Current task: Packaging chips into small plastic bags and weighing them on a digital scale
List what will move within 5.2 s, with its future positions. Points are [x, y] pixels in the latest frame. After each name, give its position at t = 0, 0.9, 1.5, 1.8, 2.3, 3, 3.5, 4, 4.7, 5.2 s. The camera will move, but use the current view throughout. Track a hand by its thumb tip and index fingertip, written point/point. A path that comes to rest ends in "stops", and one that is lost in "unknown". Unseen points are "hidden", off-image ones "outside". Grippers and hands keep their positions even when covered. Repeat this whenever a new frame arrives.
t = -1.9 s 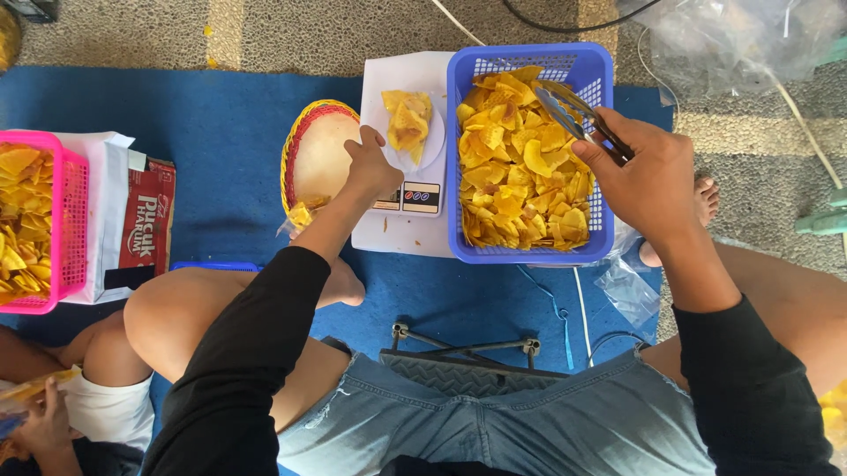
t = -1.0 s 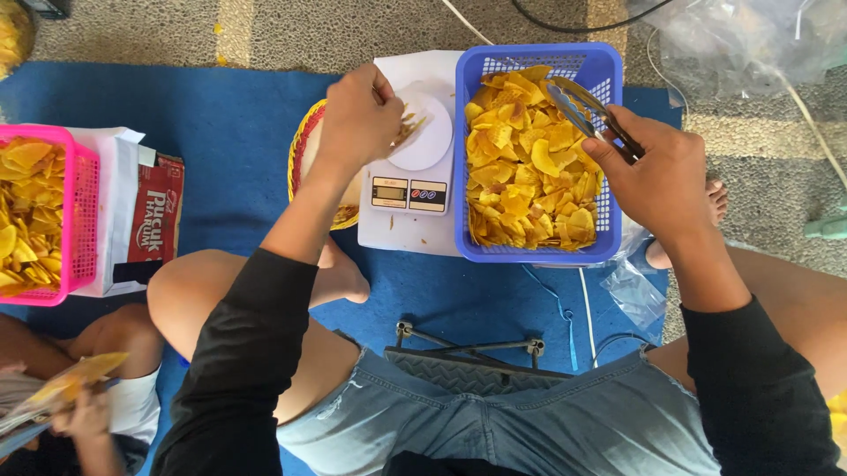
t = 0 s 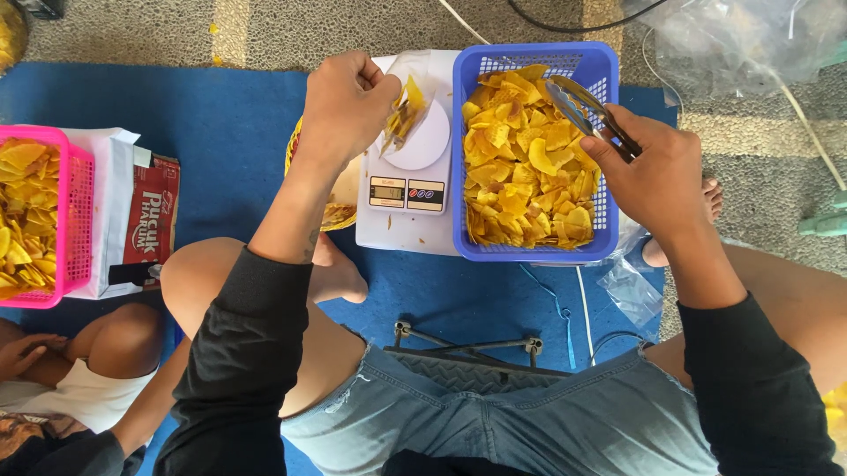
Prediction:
small clear bag of chips: [405, 106] [412, 110] [427, 115] [445, 130] [417, 119] stops
metal tongs: [594, 116] [565, 181] [581, 129] [540, 138] [582, 111] [599, 115] [601, 115] stops
left hand: [387, 86]/[379, 99] [390, 95]/[386, 102] [407, 92]/[401, 106] [430, 106]/[424, 120] [389, 81]/[386, 91] [369, 128]/[369, 132] [359, 127]/[344, 138] [359, 120]/[345, 136] [373, 122]/[354, 134] [375, 123]/[356, 135]
right hand: [586, 138]/[601, 110] [545, 197]/[556, 163] [577, 149]/[585, 113] [537, 157]/[541, 118] [571, 135]/[584, 94] [588, 140]/[606, 105] [590, 138]/[607, 103] [596, 136]/[630, 89] [595, 132]/[618, 93] [594, 133]/[615, 94]

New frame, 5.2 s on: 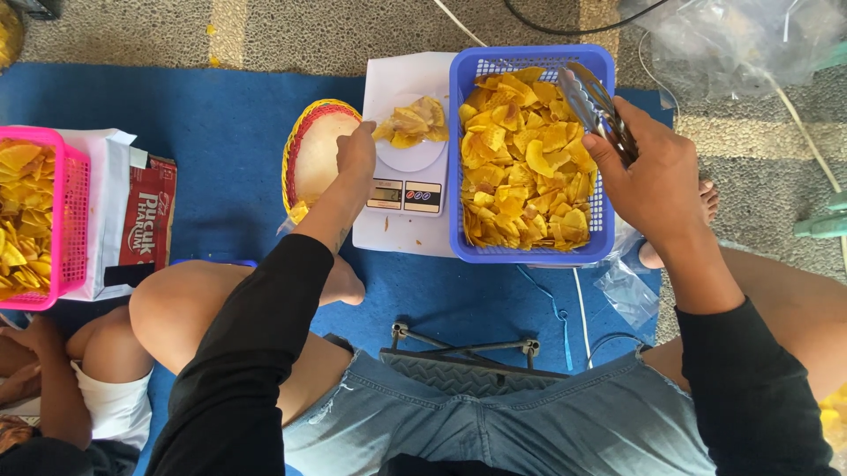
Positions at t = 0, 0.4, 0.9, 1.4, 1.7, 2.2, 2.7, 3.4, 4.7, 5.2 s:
small clear bag of chips: [413, 122] [412, 122] [395, 105] [391, 89] [399, 96] [401, 105] [419, 122] [430, 121] [441, 156] [454, 154]
metal tongs: [601, 114] [602, 114] [604, 114] [597, 114] [597, 112] [579, 133] [549, 181] [607, 153] [559, 134] [532, 164]
left hand: [372, 126]/[354, 138] [382, 136]/[372, 140] [377, 95]/[376, 83] [362, 67]/[367, 52] [367, 69]/[374, 57] [374, 78]/[382, 64] [402, 99]/[412, 83] [412, 106]/[425, 84] [441, 130]/[468, 114] [457, 126]/[479, 111]
right hand: [590, 137]/[610, 98] [591, 137]/[609, 100] [591, 135]/[611, 100] [583, 135]/[602, 104] [583, 137]/[604, 98] [570, 159]/[590, 129] [538, 199]/[537, 159] [601, 162]/[609, 140] [558, 159]/[560, 115] [531, 181]/[533, 148]

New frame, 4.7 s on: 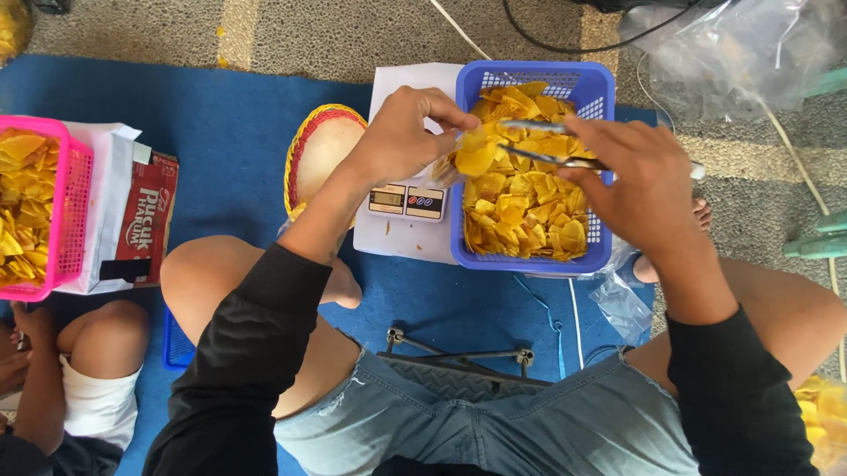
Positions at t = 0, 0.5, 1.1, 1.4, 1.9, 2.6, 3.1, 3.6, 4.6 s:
small clear bag of chips: [447, 161] [460, 160] [458, 166] [454, 181] [453, 199] [461, 200] [461, 204] [463, 209] [408, 97]
metal tongs: [562, 144] [535, 173] [558, 156] [571, 155] [582, 169] [603, 169] [602, 175] [584, 189] [617, 140]
left hand: [449, 136]/[475, 122] [463, 133]/[486, 119] [464, 136]/[483, 121] [461, 152]/[490, 149] [470, 179]/[497, 174] [466, 177]/[491, 178] [467, 185]/[490, 183] [475, 189]/[503, 193] [401, 87]/[413, 54]
right hand: [561, 169]/[565, 126] [533, 189]/[536, 157] [546, 168]/[548, 133] [576, 151]/[533, 147] [563, 174]/[522, 166] [576, 166]/[543, 162] [568, 182]/[536, 176] [563, 188]/[550, 180] [619, 160]/[632, 123]

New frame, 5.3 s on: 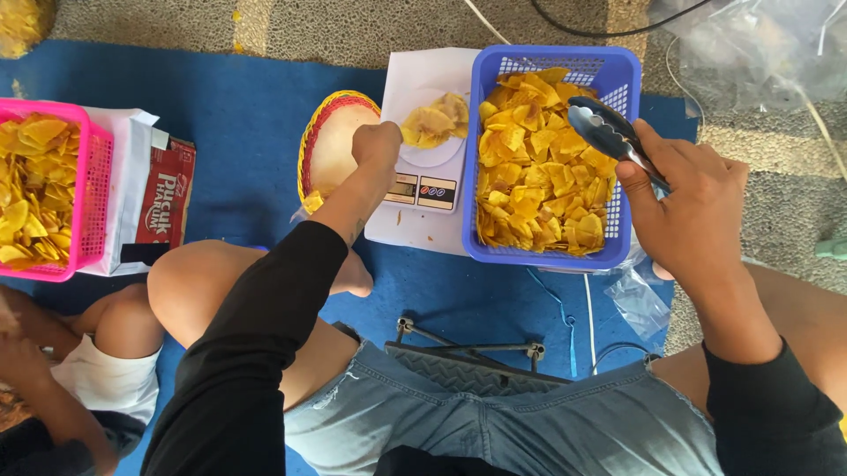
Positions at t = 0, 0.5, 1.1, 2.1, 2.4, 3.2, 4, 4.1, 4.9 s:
small clear bag of chips: [434, 122] [435, 121] [435, 121] [417, 91] [425, 81] [424, 93] [423, 122] stops
left hand: [395, 139]/[390, 135] [395, 126]/[368, 135] [402, 125]/[371, 139] [389, 80]/[389, 91] [404, 53]/[392, 64] [401, 98]/[401, 94] [384, 126]/[354, 136] [376, 122]/[353, 138] [365, 136]/[366, 146]

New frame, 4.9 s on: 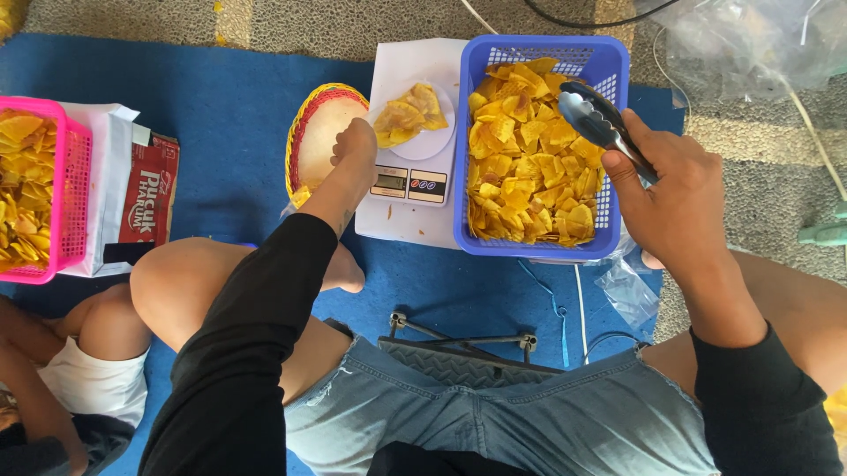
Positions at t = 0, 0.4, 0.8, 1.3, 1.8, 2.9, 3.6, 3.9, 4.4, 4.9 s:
small clear bag of chips: [409, 115] [409, 113] [353, 95] [304, 151] [319, 193] stops
metal tongs: [609, 128] [610, 130] [616, 131] [610, 143] [611, 132] [563, 199] stops
empty clear plastic bag: [626, 294] [626, 294] [626, 294] [626, 294] [626, 294] [626, 294] [626, 294] [626, 294] [636, 296] [623, 318]
left hand: [353, 129]/[354, 140] [369, 138]/[358, 138] [325, 104]/[319, 105] [280, 163]/[276, 157] [290, 189]/[280, 201] [467, 182]/[469, 161] [469, 192]/[470, 163] [471, 194]/[471, 164] [453, 197]/[457, 169] [465, 183]/[470, 155]
right hand: [610, 153]/[623, 112] [611, 154]/[625, 112] [619, 154]/[633, 114] [613, 165]/[625, 127] [609, 156]/[628, 119] [554, 191]/[581, 132] [667, 214]/[693, 171] [705, 244]/[739, 206] [577, 284]/[597, 283] [730, 199]/[729, 217]

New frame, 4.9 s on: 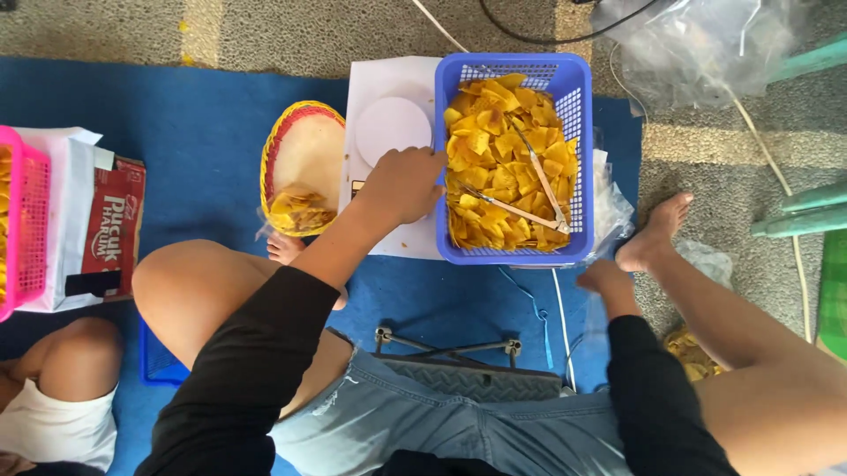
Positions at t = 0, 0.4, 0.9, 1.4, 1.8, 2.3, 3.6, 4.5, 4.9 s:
metal tongs: [531, 196] [531, 196] [531, 196] [531, 196] [531, 196] [531, 196] [509, 197] [515, 182] [526, 179]
empty clear plastic bag: [598, 311] [629, 244] [502, 122] [491, 126] [502, 123] [505, 100] [386, 94] [405, 109] [409, 113]
left hand: [441, 189]/[444, 162] [513, 145]/[502, 148] [476, 118]/[463, 104] [449, 108]/[437, 123] [443, 86]/[444, 123] [438, 76]/[436, 78] [344, 34]/[348, 52] [379, 54]/[367, 66] [382, 60]/[370, 84]
right hand: [684, 192]/[685, 210] [608, 210]/[609, 202] [533, 127]/[541, 81] [530, 154]/[550, 88] [542, 127]/[542, 122] [533, 134]/[534, 141] [491, 208]/[530, 137] [518, 186]/[544, 208] [532, 181]/[534, 191]

